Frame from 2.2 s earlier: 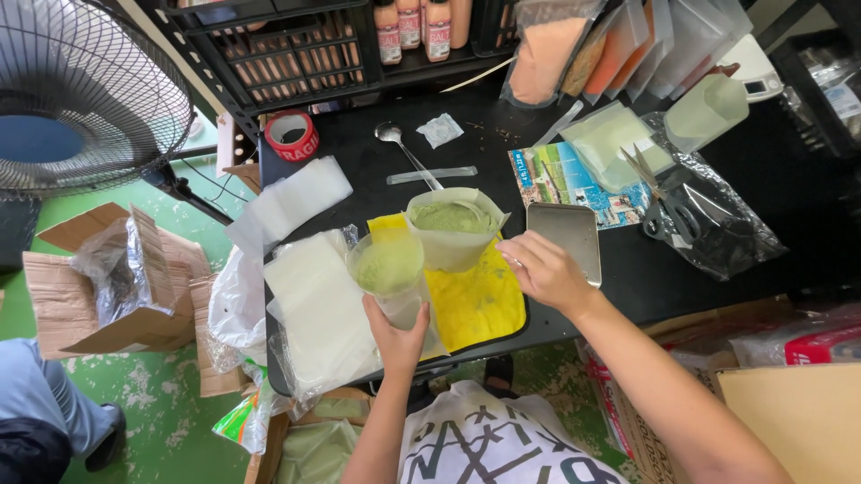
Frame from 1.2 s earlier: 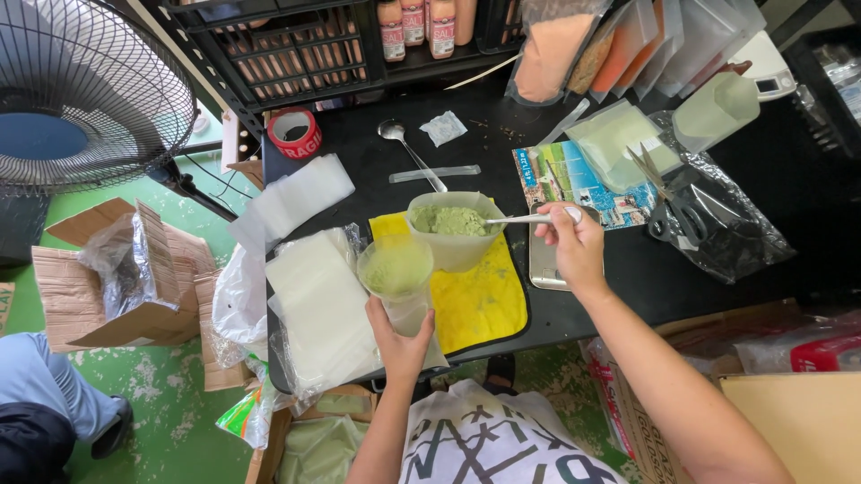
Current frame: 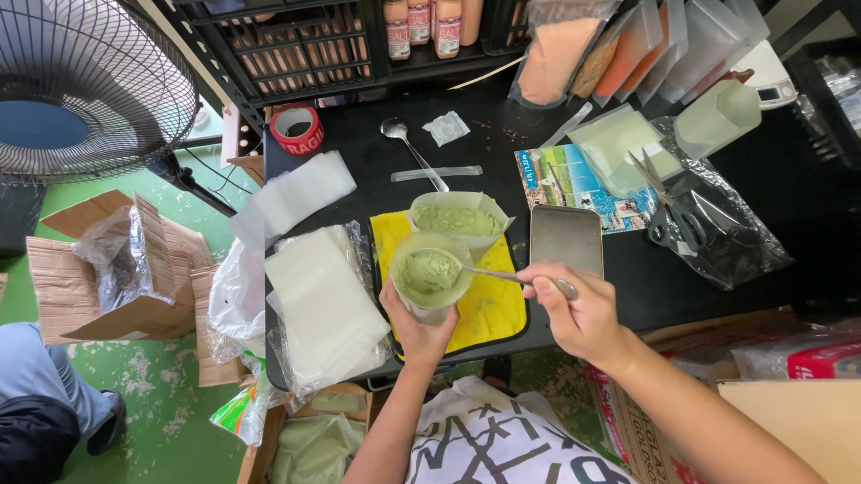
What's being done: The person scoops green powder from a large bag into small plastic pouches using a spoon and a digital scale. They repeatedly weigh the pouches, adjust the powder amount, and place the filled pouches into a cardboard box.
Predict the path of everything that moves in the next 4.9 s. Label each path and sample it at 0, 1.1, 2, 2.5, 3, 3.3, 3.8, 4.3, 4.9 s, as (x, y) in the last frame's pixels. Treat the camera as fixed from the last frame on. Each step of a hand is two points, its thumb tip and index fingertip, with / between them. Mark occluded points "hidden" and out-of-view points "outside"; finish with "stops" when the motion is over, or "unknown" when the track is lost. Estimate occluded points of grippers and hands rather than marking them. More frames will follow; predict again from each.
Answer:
long metal spoon: (495, 274) (520, 216) (513, 223) (510, 207) (513, 204) (493, 254) (498, 272) (492, 297) (475, 298)
translucent plastic funnel: (430, 270) (406, 259) (396, 261) (403, 264) (436, 251) (439, 259) (438, 271) (441, 269) (428, 279)
small clear plastic pouch: (430, 312) (417, 303) (407, 305) (411, 309) (436, 294) (443, 300) (439, 313) (438, 312) (427, 317)
left hand: (454, 297)/(389, 266) (440, 297)/(391, 266) (430, 299)/(383, 270) (430, 306)/(378, 273) (456, 298)/(400, 259) (466, 296)/(410, 255) (460, 301)/(404, 265) (459, 302)/(403, 265) (444, 294)/(392, 267)
right hand: (536, 274)/(515, 277) (559, 229)/(543, 230) (555, 210)/(536, 216) (559, 194)/(540, 197) (569, 184)/(548, 189) (532, 244)/(515, 250) (538, 273)/(515, 279) (530, 313)/(504, 311) (516, 338)/(495, 328)

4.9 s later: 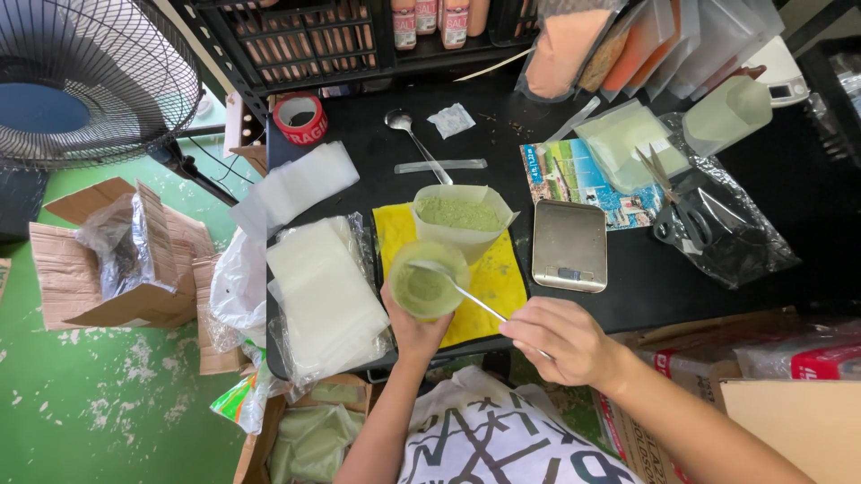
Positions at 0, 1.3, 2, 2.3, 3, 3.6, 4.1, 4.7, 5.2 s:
long metal spoon: (476, 301) (468, 306) (464, 309) (465, 308) (467, 310) (493, 225) (496, 225) (517, 212) (520, 210)
translucent plastic funnel: (429, 280) (426, 283) (425, 285) (427, 283) (427, 283) (412, 278) (412, 275) (410, 274) (423, 262)
right hand: (518, 344)/(496, 333) (501, 343)/(485, 333) (498, 349)/(484, 340) (500, 347)/(484, 336) (497, 341)/(482, 339) (522, 228)/(513, 229) (534, 223)/(516, 225) (567, 205)/(549, 206) (585, 194)/(564, 196)

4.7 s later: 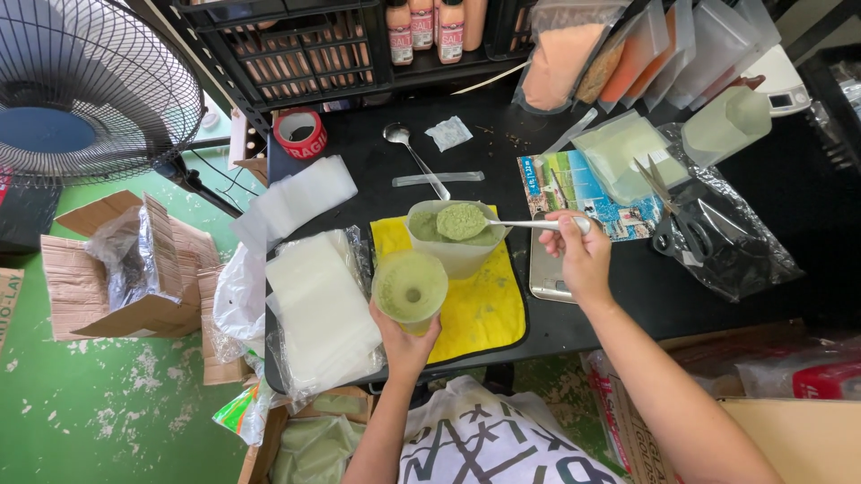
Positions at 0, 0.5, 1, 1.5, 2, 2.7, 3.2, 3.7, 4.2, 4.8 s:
long metal spoon: (514, 225) (516, 224) (483, 291) (466, 310) (495, 233) (508, 239) (515, 218) (486, 257) (467, 306) (469, 301)
right hand: (564, 218)/(546, 219) (581, 208)/(560, 210) (522, 298)/(504, 296) (508, 334)/(484, 330) (517, 257)/(509, 250) (550, 228)/(532, 235) (568, 207)/(549, 210) (540, 236)/(522, 245) (505, 336)/(483, 329) (515, 327)/(501, 326)

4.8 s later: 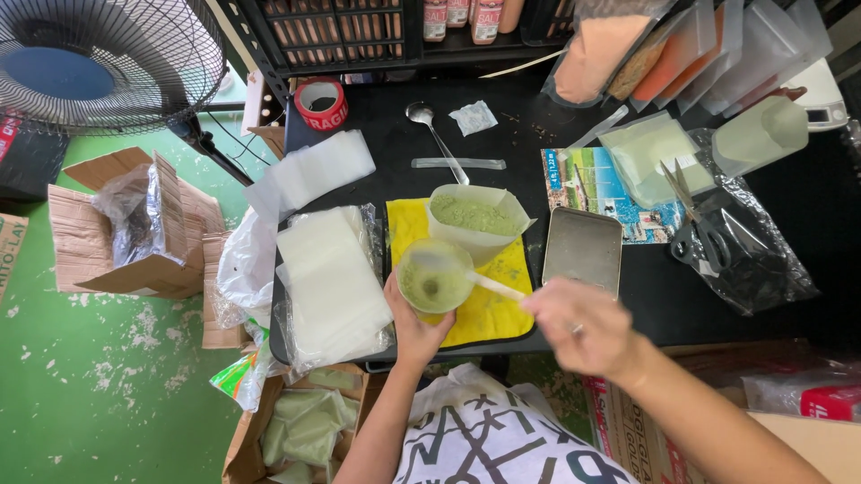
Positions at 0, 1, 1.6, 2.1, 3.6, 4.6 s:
long metal spoon: (492, 286) (505, 226) (524, 212) (544, 207) (611, 318) (737, 248)
translucent plastic funnel: (435, 277) (431, 276) (431, 275) (433, 272) (537, 276) (664, 202)
small clear plastic pouch: (432, 319) (430, 317) (430, 317) (432, 313) (518, 317) (637, 258)
left hand: (454, 304)/(396, 263) (451, 303)/(402, 264) (452, 300)/(403, 263) (453, 299)/(403, 262) (545, 313)/(524, 260) (659, 242)/(647, 130)
right hand: (538, 317)/(523, 315) (546, 224)/(528, 228) (578, 209)/(559, 209) (601, 201)/(580, 201) (655, 366)/(635, 349) (763, 285)/(741, 274)

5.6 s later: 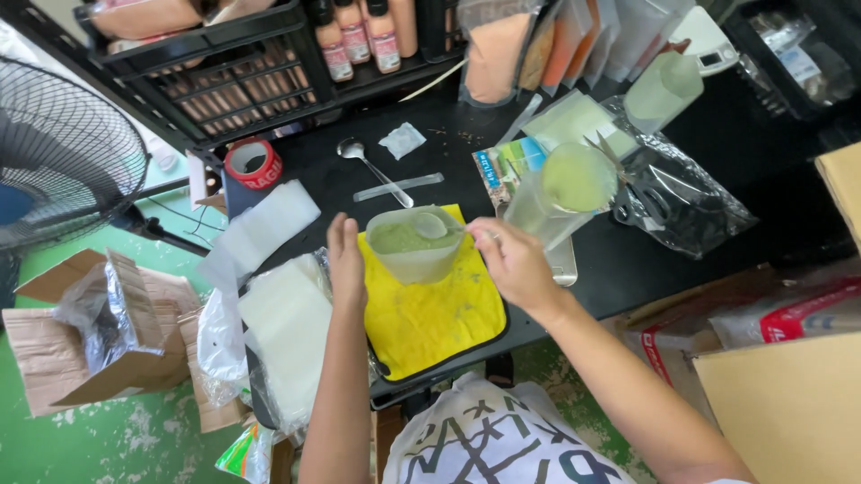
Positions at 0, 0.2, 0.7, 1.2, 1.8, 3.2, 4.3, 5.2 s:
long metal spoon: (460, 230) (410, 252) (440, 243) (439, 237) (447, 222) (657, 189) (649, 186) (642, 194)
left hand: (346, 218)/(340, 215) (364, 217)/(368, 217) (368, 230)/(368, 213) (370, 226)/(365, 212) (388, 256)/(344, 225) (588, 228)/(556, 130) (589, 208)/(569, 98) (587, 205)/(570, 93)
right hand: (470, 232)/(462, 227) (424, 275)/(410, 272) (447, 258)/(439, 252) (475, 226)/(459, 230) (495, 209)/(478, 211) (738, 189)/(711, 187) (705, 190)/(677, 192) (684, 196)/(661, 194)

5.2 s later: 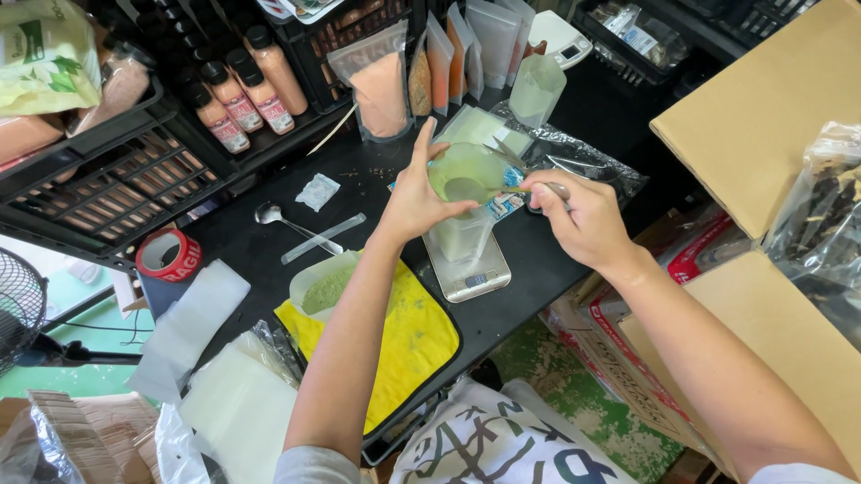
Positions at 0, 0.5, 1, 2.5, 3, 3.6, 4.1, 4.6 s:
long metal spoon: (509, 190) (508, 190) (464, 215) (383, 248) (468, 216) (556, 164) (527, 180) (527, 179)
translucent plastic funnel: (468, 176) (467, 177) (330, 152) (260, 198) (341, 172) (468, 182) stops
left hand: (477, 209)/(429, 117) (478, 209)/(428, 117) (353, 175)/(252, 116) (288, 216)/(174, 187) (356, 199)/(263, 143) (482, 219)/(433, 125) stops
right hand: (541, 182)/(524, 185) (545, 179)/(528, 182) (519, 190)/(505, 195) (423, 217)/(406, 224) (520, 175)/(506, 184) (626, 140)/(606, 142) (575, 163)/(553, 172) (579, 164)/(554, 172)

